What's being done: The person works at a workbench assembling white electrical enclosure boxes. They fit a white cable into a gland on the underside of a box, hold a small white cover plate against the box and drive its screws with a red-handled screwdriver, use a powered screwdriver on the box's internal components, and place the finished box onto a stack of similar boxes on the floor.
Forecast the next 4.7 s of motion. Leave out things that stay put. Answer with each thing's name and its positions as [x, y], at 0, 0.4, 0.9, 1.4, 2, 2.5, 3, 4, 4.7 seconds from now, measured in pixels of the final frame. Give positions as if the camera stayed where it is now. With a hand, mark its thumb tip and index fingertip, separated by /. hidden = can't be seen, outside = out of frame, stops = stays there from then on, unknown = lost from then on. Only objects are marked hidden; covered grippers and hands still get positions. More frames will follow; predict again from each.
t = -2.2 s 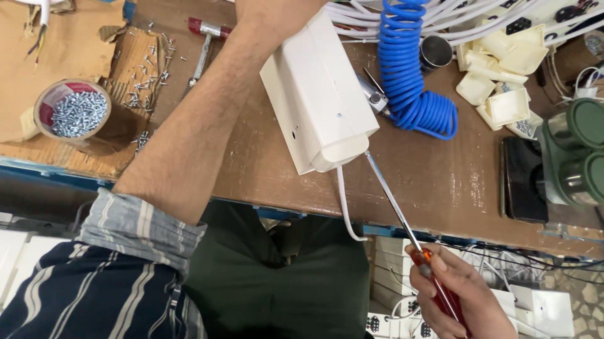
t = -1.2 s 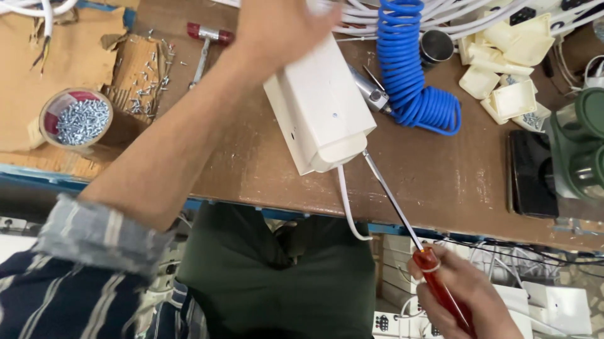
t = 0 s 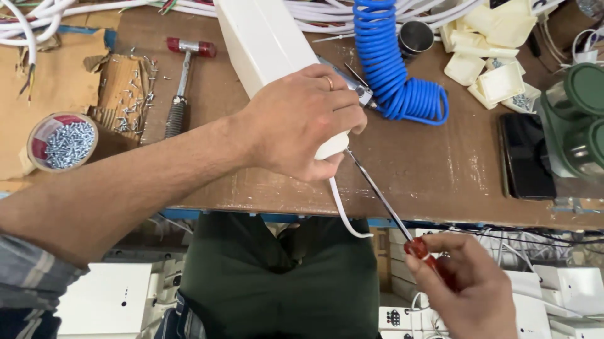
red-handled screwdriver: [408, 235] [401, 237] [409, 237] [400, 232] [409, 231] [415, 211] [423, 222] [419, 213] [412, 211]
left hand: [332, 154]/[346, 129] [334, 157]/[344, 128] [337, 153]/[349, 129] [344, 171]/[351, 137] [341, 131]/[339, 104] [344, 125]/[346, 103] [339, 130]/[343, 103] [348, 127]/[348, 102] [342, 133]/[342, 105]
right hand: [409, 265]/[421, 247] [418, 267]/[422, 255] [432, 256]/[407, 261] [407, 273]/[425, 237] [442, 248]/[412, 254] [425, 239]/[440, 214] [446, 217]/[427, 243] [437, 210]/[428, 240] [424, 228]/[432, 217]

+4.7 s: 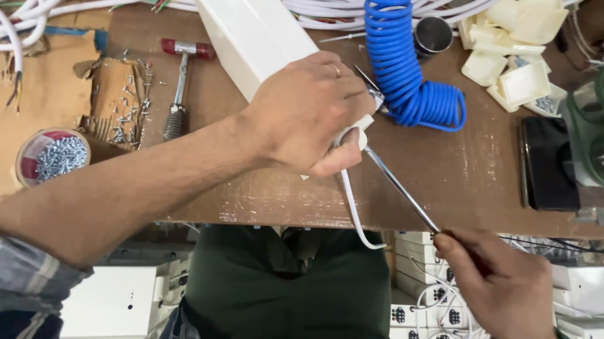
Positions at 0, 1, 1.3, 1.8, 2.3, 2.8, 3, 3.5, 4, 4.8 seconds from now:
red-handled screwdriver: [430, 224] [438, 221] [445, 228] [431, 230] [429, 220] [422, 185] [424, 180] [424, 180] [418, 179] [408, 238]
white enclosure box with cable: [277, 68] [273, 70] [275, 71] [271, 73] [266, 72] [277, 77] [272, 71] [272, 78] [263, 79] [275, 70]
left hand: [350, 144]/[349, 113] [343, 181]/[366, 115] [348, 172]/[366, 112] [343, 175]/[359, 120] [338, 167]/[351, 120] [349, 90]/[366, 86] [347, 89]/[357, 90] [342, 100]/[346, 97] [336, 102]/[340, 100] [342, 84]/[346, 83]
right hand: [443, 239]/[453, 226] [451, 242]/[467, 215] [471, 237]/[459, 239] [442, 253]/[458, 230] [449, 227]/[437, 240] [396, 182]/[413, 170] [339, 142]/[328, 165] [344, 143]/[324, 166] [420, 193]/[442, 170] [419, 274]/[422, 243]

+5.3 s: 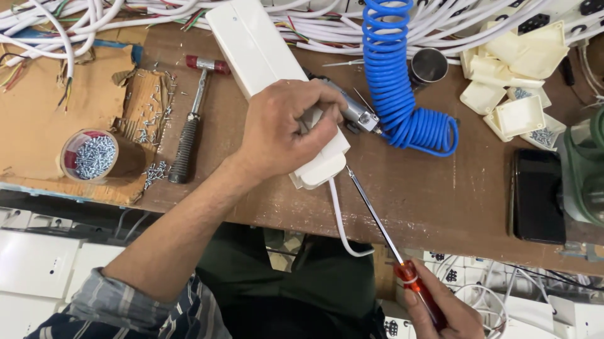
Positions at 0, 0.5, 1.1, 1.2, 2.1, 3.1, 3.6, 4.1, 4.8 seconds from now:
red-handled screwdriver: [397, 256] [402, 249] [400, 248] [397, 241] [403, 245] [399, 245] [387, 250] [384, 253] [399, 254]
left hand: [336, 110]/[339, 110] [336, 145]/[342, 132] [335, 146]/[342, 137] [335, 144]/[340, 135] [334, 148]/[339, 138] [331, 147]/[340, 137] [328, 146]/[335, 134] [349, 225]/[353, 216] [338, 151]/[338, 130]
right hand: [409, 293]/[419, 263] [418, 279]/[423, 251] [407, 276]/[416, 253] [406, 269]/[421, 247] [411, 274]/[421, 253] [399, 268]/[409, 248] [397, 271]/[404, 250] [404, 264]/[387, 264] [405, 284]/[421, 256]

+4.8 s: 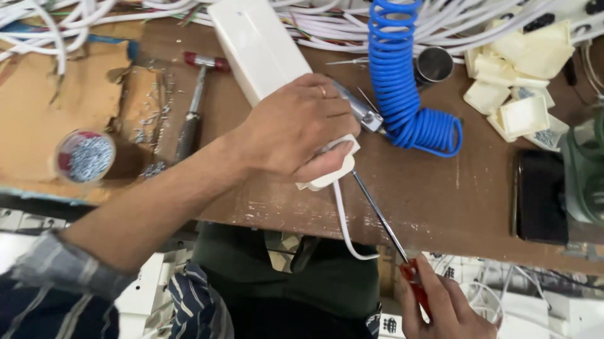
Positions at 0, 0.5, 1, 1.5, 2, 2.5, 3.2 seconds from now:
left hand: [346, 152]/[346, 130] [343, 144]/[348, 131] [344, 153]/[350, 135] [345, 145]/[348, 135] [341, 141]/[344, 133] [345, 145]/[350, 134] [341, 137]/[344, 128]
right hand: [406, 284]/[423, 257] [427, 293]/[423, 273] [423, 271]/[414, 275] [415, 276]/[431, 256] [412, 276]/[423, 259] [425, 274]/[413, 269] [412, 269]/[415, 257]

